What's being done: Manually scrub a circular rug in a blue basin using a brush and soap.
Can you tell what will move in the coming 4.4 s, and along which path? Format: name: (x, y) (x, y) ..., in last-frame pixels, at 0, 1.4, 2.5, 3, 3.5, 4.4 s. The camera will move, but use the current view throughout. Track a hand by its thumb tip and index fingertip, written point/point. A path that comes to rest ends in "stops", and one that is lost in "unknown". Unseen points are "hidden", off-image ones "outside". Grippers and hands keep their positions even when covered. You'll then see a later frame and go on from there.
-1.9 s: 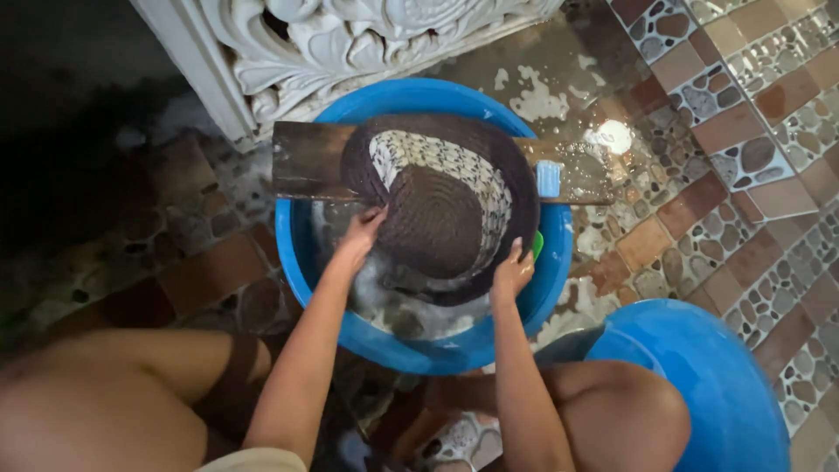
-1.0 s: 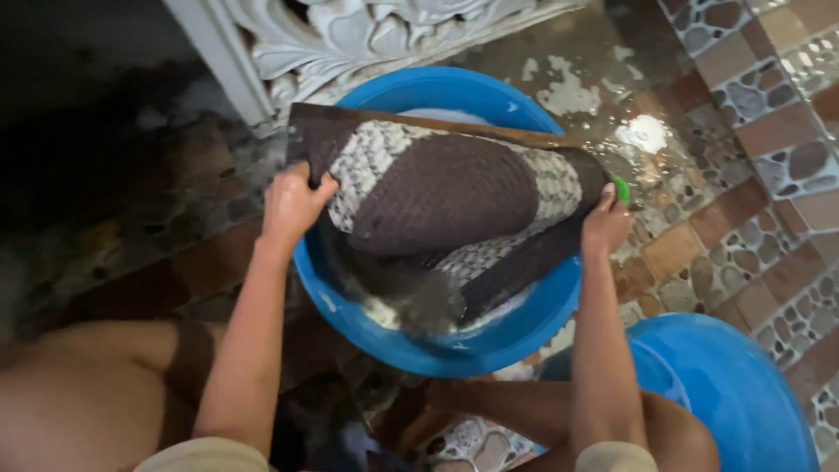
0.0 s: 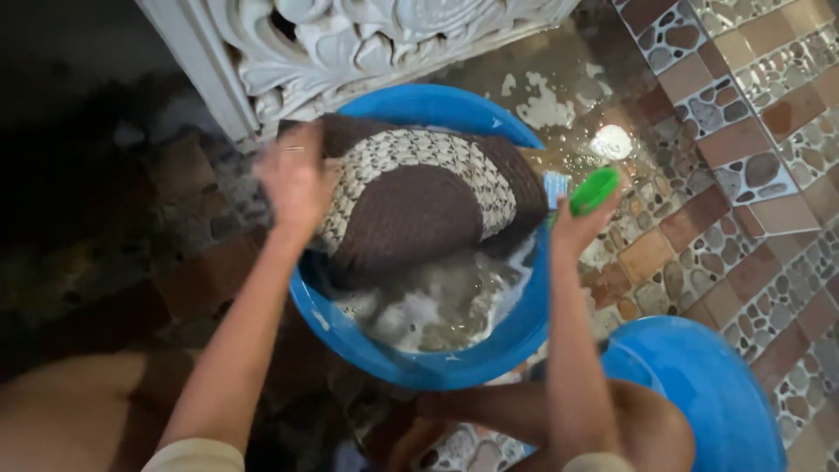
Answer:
green scrub brush: (594, 191) (433, 172) (483, 197) (370, 171) (425, 157) (355, 205)
left hand: (335, 167)/(315, 125) (419, 239)/(389, 161) (426, 232)/(391, 158) (386, 234)/(337, 154) (368, 243)/(337, 151) (332, 175)/(332, 151)
right hand: (557, 190)/(611, 173) (442, 183)/(464, 166) (466, 197)/(480, 178) (360, 191)/(386, 169) (410, 176)/(428, 151) (348, 229)/(368, 179)

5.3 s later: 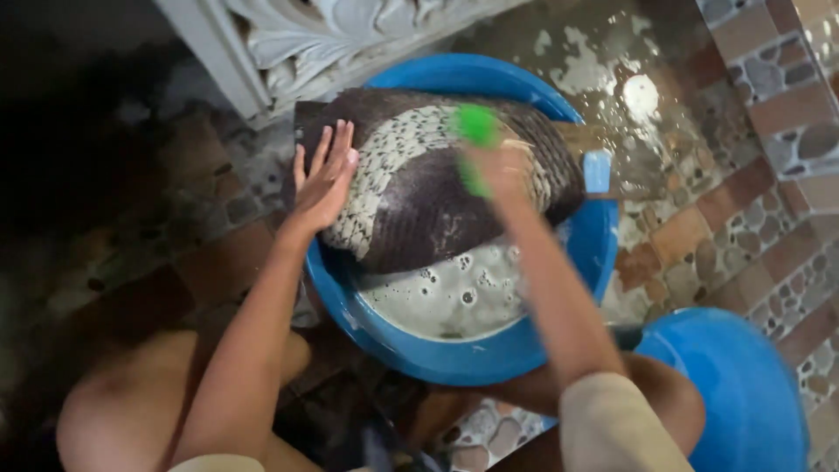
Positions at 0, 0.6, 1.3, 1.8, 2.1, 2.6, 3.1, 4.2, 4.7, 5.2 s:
brown and white woven rug: (435, 180) (429, 182) (431, 184) (437, 180) (435, 198) (439, 190) (439, 180) (457, 193) (468, 187) (458, 194)
green scrub brush: (476, 144) (514, 190) (478, 129) (505, 156) (500, 127) (523, 148) (567, 187) (491, 136) (563, 275) (542, 278)
left hand: (356, 161)/(349, 127) (468, 210)/(444, 130) (474, 209)/(442, 129) (471, 208)/(444, 129) (475, 213)/(452, 138) (511, 228)/(493, 136) (514, 219)/(501, 126) (472, 214)/(460, 131) (387, 169)/(346, 125) (370, 191)/(334, 192)
right hand: (464, 148)/(480, 147) (502, 203)/(523, 172) (471, 146)/(487, 117) (495, 173)/(512, 144) (486, 141)/(510, 126) (512, 156)/(537, 128) (553, 196)/(586, 166) (479, 144)/(500, 117) (590, 257)/(573, 257) (557, 244)/(560, 239)

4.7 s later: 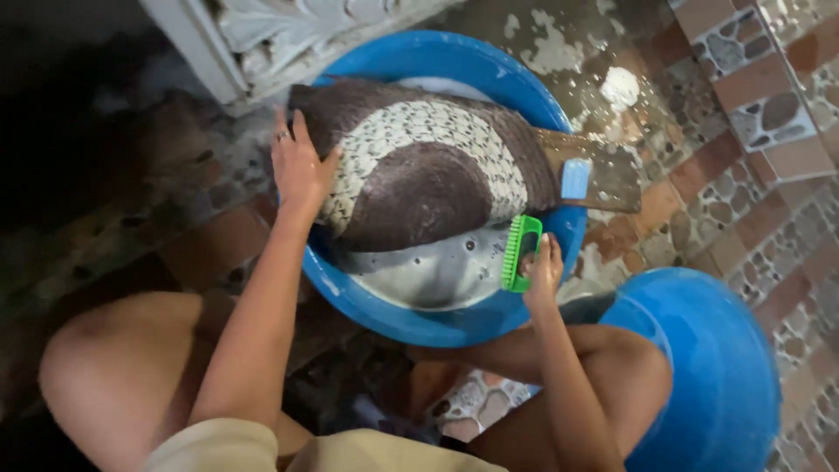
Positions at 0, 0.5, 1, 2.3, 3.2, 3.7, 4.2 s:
brown and white woven rug: (422, 168) (414, 175) (425, 183) (428, 151) (432, 159) (419, 155) (422, 161)
green scrub brush: (522, 253) (504, 256) (614, 218) (460, 252) (477, 274) (482, 286) hidden
left hand: (341, 151)/(295, 108) (322, 173)/(287, 176) (266, 147)/(263, 148) (338, 214)/(316, 184) (428, 258)/(457, 225) (399, 231)/(418, 205) (404, 238)/(416, 207)
right hand: (546, 234)/(531, 235) (515, 222)/(521, 218) (647, 166)/(660, 161) (443, 227)/(466, 213) (495, 235)/(499, 251) (471, 242)/(479, 244) (463, 244)/(480, 237)

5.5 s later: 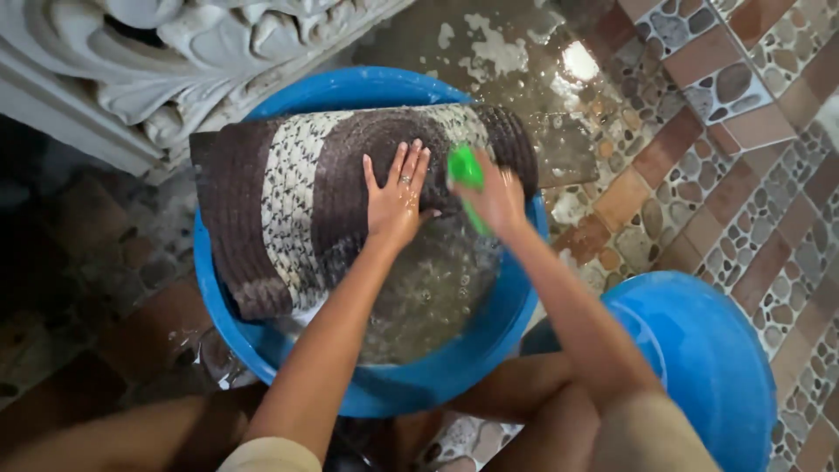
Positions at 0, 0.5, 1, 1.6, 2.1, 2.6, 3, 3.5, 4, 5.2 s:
brown and white woven rug: (361, 190) (365, 189) (353, 197) (360, 199) (355, 191) (393, 199) (378, 189) (377, 191) (390, 198) (388, 180)
green scrub brush: (467, 181) (470, 111) (462, 109) (494, 225) (488, 217) (476, 194) (446, 219) (421, 190) (388, 172) (309, 168)
left hand: (437, 215)/(425, 148) (440, 213)/(429, 145) (459, 222)/(428, 131) (459, 213)/(428, 127) (459, 208)/(430, 118) (416, 230)/(383, 140) (388, 246)/(360, 147) (396, 229)/(352, 139) (310, 258)/(288, 155) (276, 212)/(264, 158)
right hand: (451, 185)/(474, 147) (449, 132)/(471, 102) (453, 119)/(475, 87) (480, 213)/(500, 175) (470, 214)/(493, 174) (455, 195)/(481, 158) (432, 217)/(450, 177) (402, 183)/(424, 145) (367, 158)/(395, 130) (289, 159)/(317, 124)

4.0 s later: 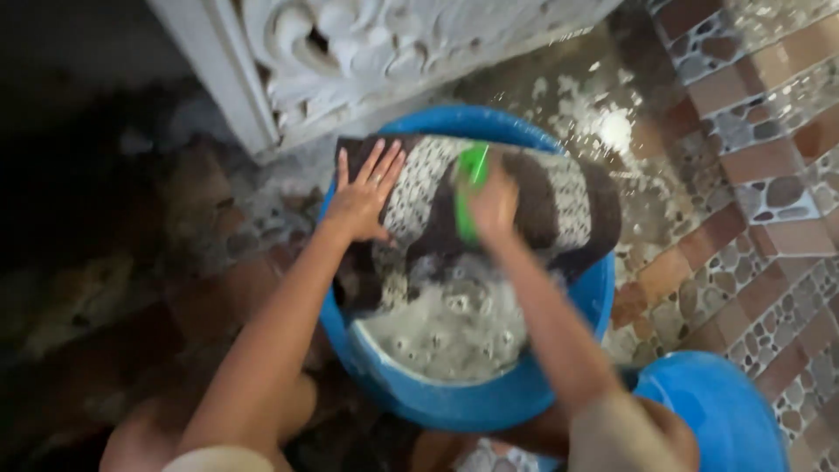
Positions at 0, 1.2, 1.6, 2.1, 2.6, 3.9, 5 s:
brown and white woven rug: (475, 210) (478, 194) (477, 195) (481, 192) (485, 192) (459, 219) (461, 209)
green scrub brush: (471, 187) (412, 169) (413, 187) (430, 153) (425, 133) (574, 274) (588, 252)
left hand: (388, 247)/(399, 153) (366, 200)/(382, 151) (362, 200)/(382, 151) (365, 192)/(379, 150) (361, 196)/(378, 152) (378, 169)/(368, 158) (433, 207)/(417, 170)
right hand: (457, 171)/(485, 153) (397, 157)/(431, 133) (402, 179)/(429, 146) (420, 145)/(449, 131) (411, 120)/(440, 104) (590, 240)/(589, 248) (623, 223)/(600, 241)

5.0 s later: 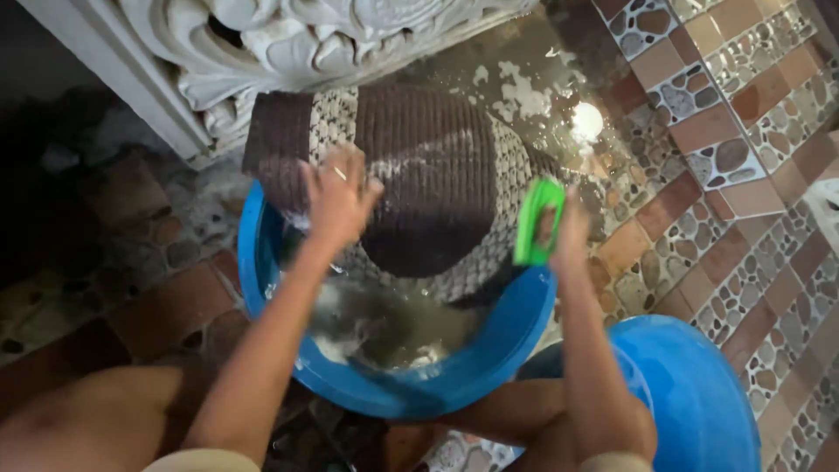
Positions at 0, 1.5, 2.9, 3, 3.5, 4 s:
brown and white woven rug: (409, 190) (420, 165) (444, 182) (444, 183) (436, 174) (436, 176)
green scrub brush: (539, 223) (345, 106) (379, 95) (376, 128) (370, 175) (358, 172)
left hand: (381, 190)/(361, 154) (375, 199)/(299, 131) (342, 154)/(337, 114) (337, 154)/(332, 116) (336, 145)/(322, 110) (337, 139)/(310, 100)
right hand: (569, 190)/(549, 211) (338, 125)/(352, 94) (383, 95)/(384, 101) (374, 150)/(370, 124) (372, 198)/(356, 166) (347, 173)/(350, 144)

